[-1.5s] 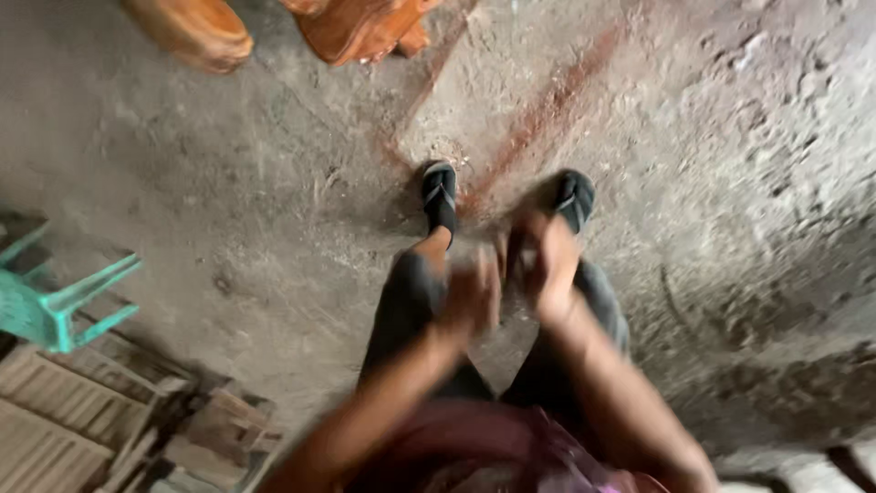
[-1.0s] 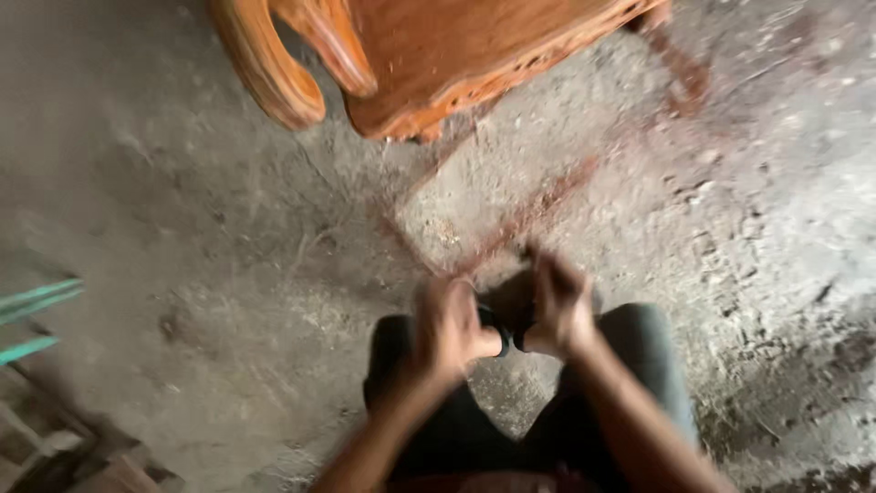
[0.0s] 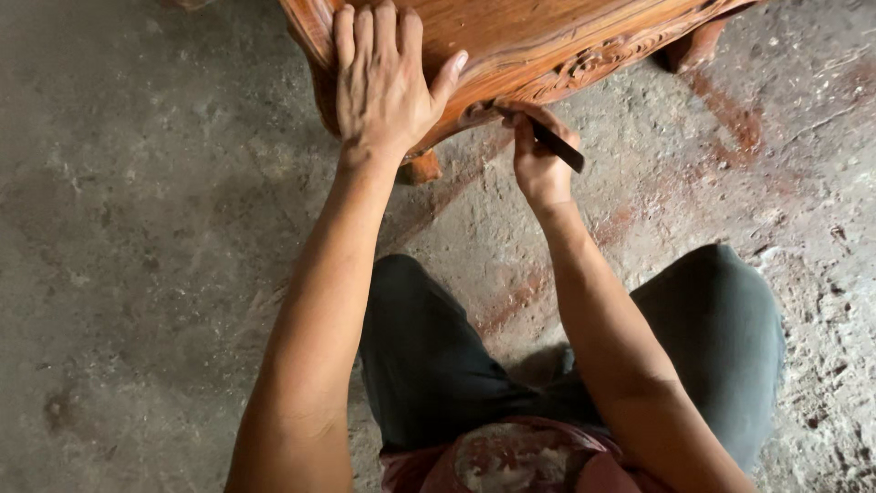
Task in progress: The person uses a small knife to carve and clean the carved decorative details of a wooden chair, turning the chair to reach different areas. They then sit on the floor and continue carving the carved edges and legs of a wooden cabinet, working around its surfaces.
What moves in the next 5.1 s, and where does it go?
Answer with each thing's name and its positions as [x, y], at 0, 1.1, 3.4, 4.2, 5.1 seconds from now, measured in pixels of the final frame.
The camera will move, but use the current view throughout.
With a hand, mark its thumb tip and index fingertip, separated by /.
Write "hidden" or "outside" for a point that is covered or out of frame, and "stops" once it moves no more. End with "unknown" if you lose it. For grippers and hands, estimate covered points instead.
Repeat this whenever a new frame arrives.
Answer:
dark flat metal carving knife: [545, 137] [500, 168] [497, 154] [590, 152] [608, 142]
right hand: [510, 105]/[499, 95] [496, 127]/[493, 110] [505, 119]/[505, 99] [552, 97]/[557, 78] [584, 87]/[593, 64]

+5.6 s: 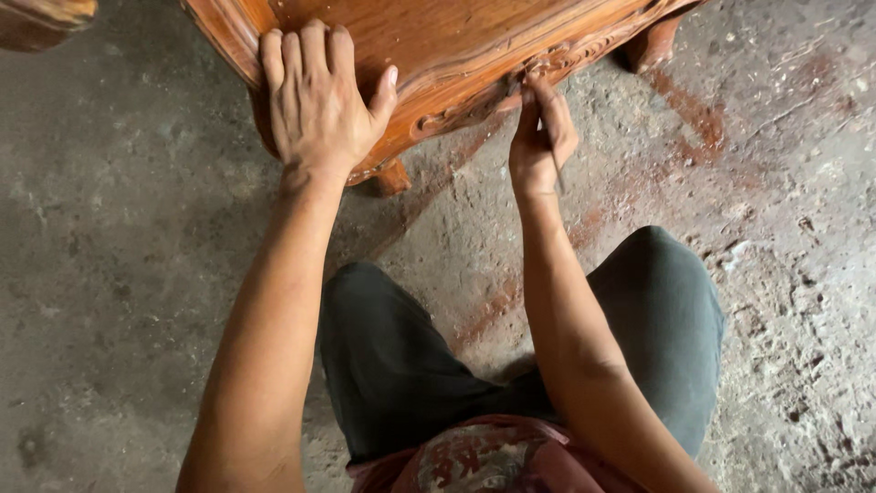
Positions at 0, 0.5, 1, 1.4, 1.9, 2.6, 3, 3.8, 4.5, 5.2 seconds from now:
dark flat metal carving knife: [547, 137] [574, 130] [573, 114] [607, 123] [548, 106] [630, 76] [625, 82] [693, 40] [671, 70] [703, 52]
left hand: [384, 75]/[335, 50] [387, 72]/[337, 44] [386, 73]/[338, 47] [387, 69]/[336, 48] [383, 72]/[335, 48] [379, 76]/[333, 47] [378, 79]/[334, 49] [378, 76]/[332, 45] [370, 87]/[331, 51] [362, 92]/[328, 61]
right hand: [530, 82]/[533, 68] [540, 80]/[539, 69] [534, 68]/[534, 58] [569, 65]/[567, 55] [553, 53]/[551, 40] [599, 25]/[599, 14] [616, 12]/[612, 9] outside [653, 9]/[649, 4] [668, 7]/outside

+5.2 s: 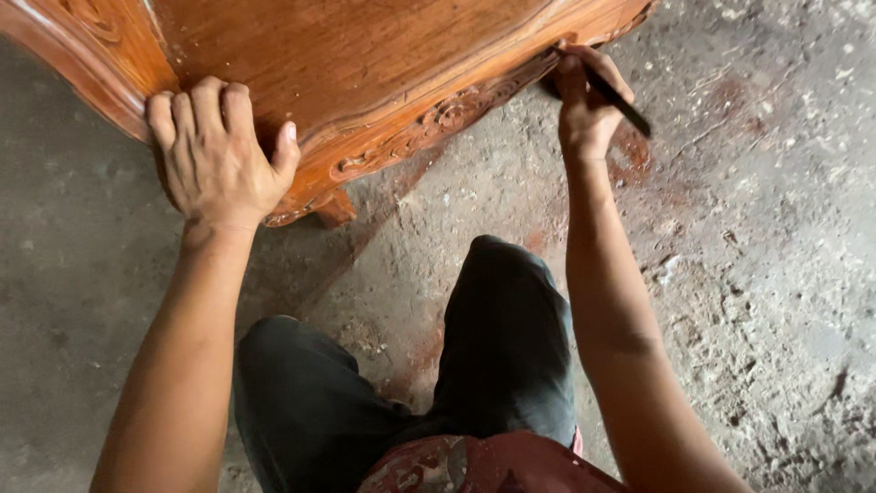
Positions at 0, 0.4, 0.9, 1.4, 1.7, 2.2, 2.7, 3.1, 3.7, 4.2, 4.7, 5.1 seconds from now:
dark flat metal carving knife: [605, 90] [620, 124] [546, 135] [590, 123] [589, 108] [658, 80] [679, 80] [620, 143] [600, 158] [595, 169] [631, 66] [622, 67]
left hand: [277, 138]/[237, 110] [274, 136]/[235, 111] [272, 138]/[236, 112] [270, 136]/[234, 113] [268, 138]/[233, 115] [266, 139]/[229, 114] [263, 137]/[229, 111] [258, 130]/[228, 103] [444, 70]/[418, 12] [453, 69]/[428, 6] [460, 70]/[435, 7] [460, 69]/[435, 9]
right hand: [568, 49]/[568, 41] [580, 80]/[577, 69] [539, 88]/[536, 80] [574, 67]/[560, 62] [584, 41]/[570, 40] [634, 31]/[625, 25] [658, 9]/[652, 2] [602, 113]/[601, 114] [585, 146]/[581, 137] [592, 150]/[597, 138] [619, 78]/[639, 34] [617, 69]/[623, 22]

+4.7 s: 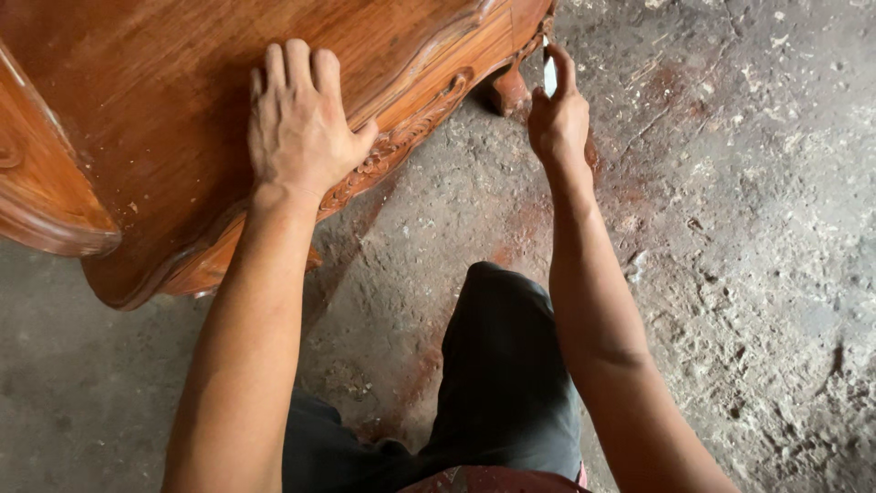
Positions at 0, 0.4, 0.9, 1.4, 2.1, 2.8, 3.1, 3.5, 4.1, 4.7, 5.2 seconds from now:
dark flat metal carving knife: [550, 79] [541, 82] [554, 73] [541, 85] [552, 74] [558, 78] [559, 79] [580, 30] [447, 161] [311, 294] [302, 292]
left hand: [370, 119]/[326, 71] [371, 119]/[326, 72] [370, 121]/[324, 73] [370, 119]/[325, 70] [370, 117]/[327, 65] [374, 119]/[329, 66] [374, 119]/[329, 66] [377, 119]/[330, 63] [400, 87]/[336, 43] [309, 293]/[306, 295] [162, 311]/[180, 314]
right hand: [542, 93]/[551, 48] [536, 85]/[533, 40] [540, 65]/[546, 12] [536, 81]/[538, 36] [537, 60]/[533, 18] [533, 59]/[536, 23] [539, 67]/[537, 34] [574, 28]/[555, 14] [492, 86]/[491, 74] [324, 297]/[317, 298] [314, 294]/[311, 294]

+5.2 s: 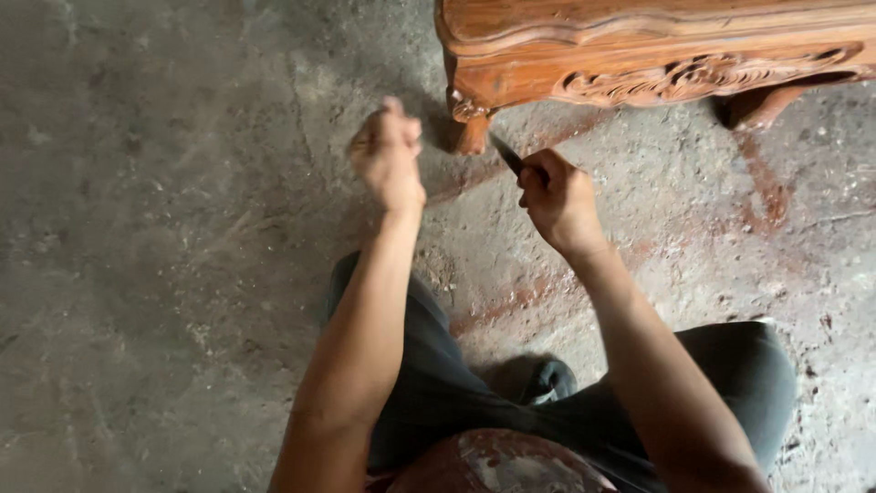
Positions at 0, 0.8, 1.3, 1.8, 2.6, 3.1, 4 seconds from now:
dark flat metal carving knife: [517, 164] [506, 95] [515, 120] [498, 122] [516, 143] [513, 143] [507, 144]
left hand: [399, 95]/[407, 110] [415, 96]/[409, 82] [405, 83]/[418, 92] [413, 92]/[405, 87] [435, 83]/[421, 76] [430, 95]/[424, 89] [427, 93]/[420, 87]
right hand: [529, 173]/[522, 171] [535, 111]/[491, 88] [518, 119]/[496, 104] [507, 129]/[482, 105] [519, 154]/[523, 117] [491, 124]/[490, 114] [503, 145]/[499, 118]

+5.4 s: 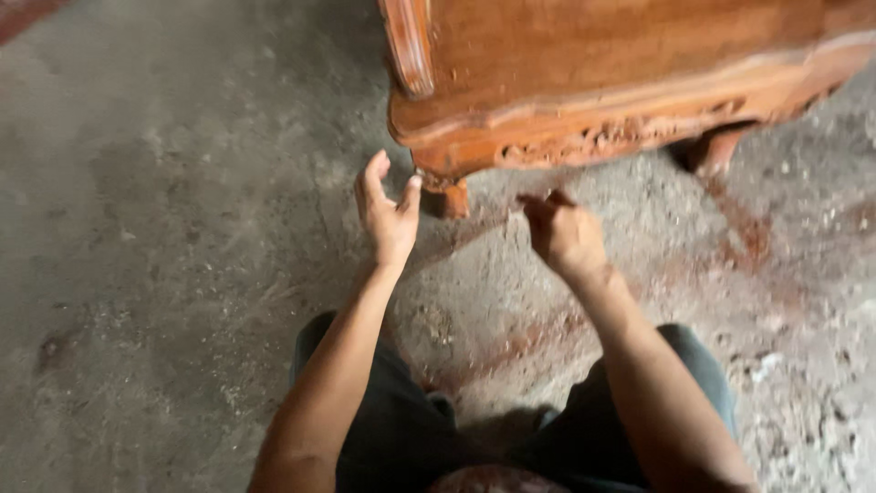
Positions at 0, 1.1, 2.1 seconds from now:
left hand: [417, 165]/[379, 137] outside outside
right hand: [532, 210]/[521, 197] [575, 38]/[577, 24] outside

